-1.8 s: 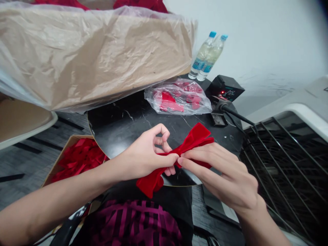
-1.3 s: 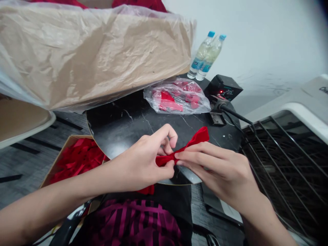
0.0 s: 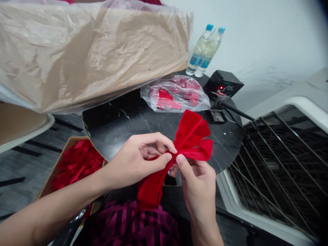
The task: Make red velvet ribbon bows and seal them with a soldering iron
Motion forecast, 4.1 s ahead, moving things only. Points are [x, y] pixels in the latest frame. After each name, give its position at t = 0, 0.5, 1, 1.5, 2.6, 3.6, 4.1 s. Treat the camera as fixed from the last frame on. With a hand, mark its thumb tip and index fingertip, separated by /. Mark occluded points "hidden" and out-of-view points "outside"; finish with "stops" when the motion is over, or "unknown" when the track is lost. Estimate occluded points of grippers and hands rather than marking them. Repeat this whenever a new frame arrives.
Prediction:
red velvet ribbon bow: [174, 157] [178, 152] [178, 143] [178, 140] [176, 141] stops
left hand: [175, 156]/[176, 154] [178, 151]/[182, 148] [178, 142]/[180, 138] [179, 147]/[176, 126] [178, 146]/[176, 139] [178, 147]/[179, 138] [175, 148]/[174, 133]
right hand: [178, 157]/[176, 160] [183, 149]/[180, 153] [183, 141]/[180, 144] [178, 140]/[179, 144] [181, 148]/[179, 149] [184, 143]/[179, 147] [182, 143]/[178, 149]

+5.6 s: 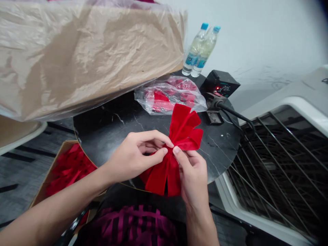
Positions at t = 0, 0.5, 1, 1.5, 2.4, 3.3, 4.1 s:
red velvet ribbon bow: [170, 150] [169, 136] [168, 130] [168, 132] [166, 134] stops
black soldering iron: [226, 109] [226, 109] [227, 108] [250, 111] [207, 108] [196, 115] [195, 115]
left hand: [168, 151]/[172, 148] [168, 136]/[168, 131] [167, 130]/[165, 127] [168, 133]/[167, 130] [166, 134]/[166, 132] stops
right hand: [174, 147]/[171, 147] [170, 132]/[169, 134] [221, 107]/[233, 107] [249, 112]/[256, 109] [204, 108]/[202, 110] [189, 117]/[190, 118] [187, 117]/[187, 119]

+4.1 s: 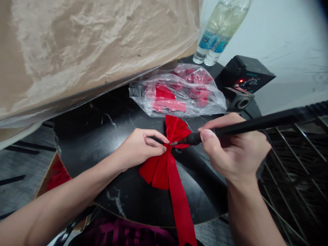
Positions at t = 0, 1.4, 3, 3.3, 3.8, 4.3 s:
black soldering iron: [220, 133] [216, 142] outside outside [271, 109] [258, 106]
left hand: [167, 150]/[169, 144] [168, 149]/[170, 143] [169, 150]/[166, 145] [170, 150]/[164, 143] stops
right hand: [202, 130]/[203, 133] [197, 137]/[200, 139] outside [316, 128]/outside [261, 110]/[267, 104] [247, 107]/[253, 102]

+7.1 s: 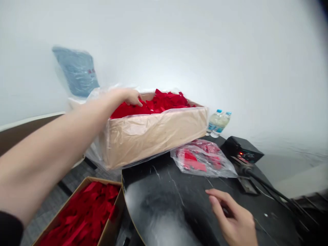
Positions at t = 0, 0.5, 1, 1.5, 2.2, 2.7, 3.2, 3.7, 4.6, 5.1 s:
red velvet bow with gold tie: hidden hidden [135, 91] [127, 71] [187, 222] [189, 213] stops
short red velvet strip: hidden hidden hidden hidden hidden hidden hidden [198, 162] [212, 161] [223, 201]
left hand: [142, 108]/[142, 104] [148, 110]/[143, 106] [139, 81]/[137, 83] [129, 25]/[131, 18] [179, 213]/[184, 194] [190, 206]/[188, 196] [195, 182]/[194, 179] [193, 162]/[194, 153] [196, 160]/[198, 160] unknown
right hand: [211, 199]/[207, 194] [224, 214]/[218, 210] [228, 212]/[223, 207] [221, 189]/[214, 183] [199, 220]/[187, 213] [198, 161]/[197, 158] [199, 162]/[200, 161] [196, 159]/[196, 159] [216, 159]/[213, 158] [227, 203]/[225, 198]

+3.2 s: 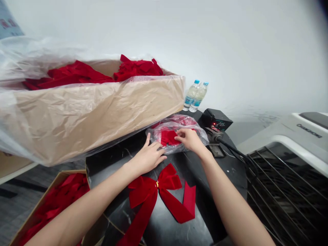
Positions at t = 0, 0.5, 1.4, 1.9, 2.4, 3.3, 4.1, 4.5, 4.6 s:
short red velvet strip: hidden [172, 138] [184, 134] [187, 172] [198, 194] [175, 214] [173, 218] [174, 220] [174, 221]
left hand: [168, 157]/[168, 154] [167, 138]/[168, 129] [168, 135]/[170, 135] unknown
right hand: [174, 137]/[175, 136] [170, 134]/[171, 134] [188, 131]/[185, 131] [191, 173]/[189, 169] [205, 200]/[200, 197] [180, 225]/[182, 222] [176, 222]/[168, 210] [176, 227]/[169, 214] [176, 227]/[170, 215]

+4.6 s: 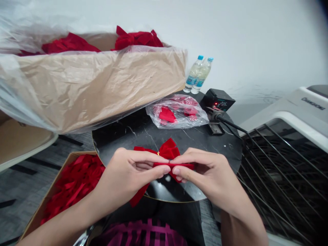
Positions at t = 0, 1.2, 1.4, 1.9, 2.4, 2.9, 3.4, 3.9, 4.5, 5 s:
red velvet bow with gold tie: [158, 152] [158, 152] [158, 152] [158, 152] [157, 152] [163, 159] [172, 163] [164, 161] [152, 158] [160, 156]
short red velvet strip: [172, 166] [173, 176] [171, 175] [165, 193] [167, 159] [169, 166] [171, 166] [166, 167] [158, 164] [165, 161]
left hand: [167, 176]/[174, 160] [167, 179]/[170, 182] [169, 178]/[170, 181] [160, 195]/[154, 198] [162, 159]/[157, 153] [166, 149]/[163, 155] [175, 172]/[167, 172] [162, 164]/[157, 169] [150, 158]/[147, 165] [157, 154]/[157, 157]
right hand: [173, 171]/[168, 162] [170, 184]/[165, 178] [169, 179]/[163, 181] [165, 195]/[165, 204] [171, 165]/[169, 164] [169, 171]/[167, 178] [169, 169]/[169, 179] [163, 169]/[162, 178] [159, 172]/[158, 172] [165, 165]/[167, 173]

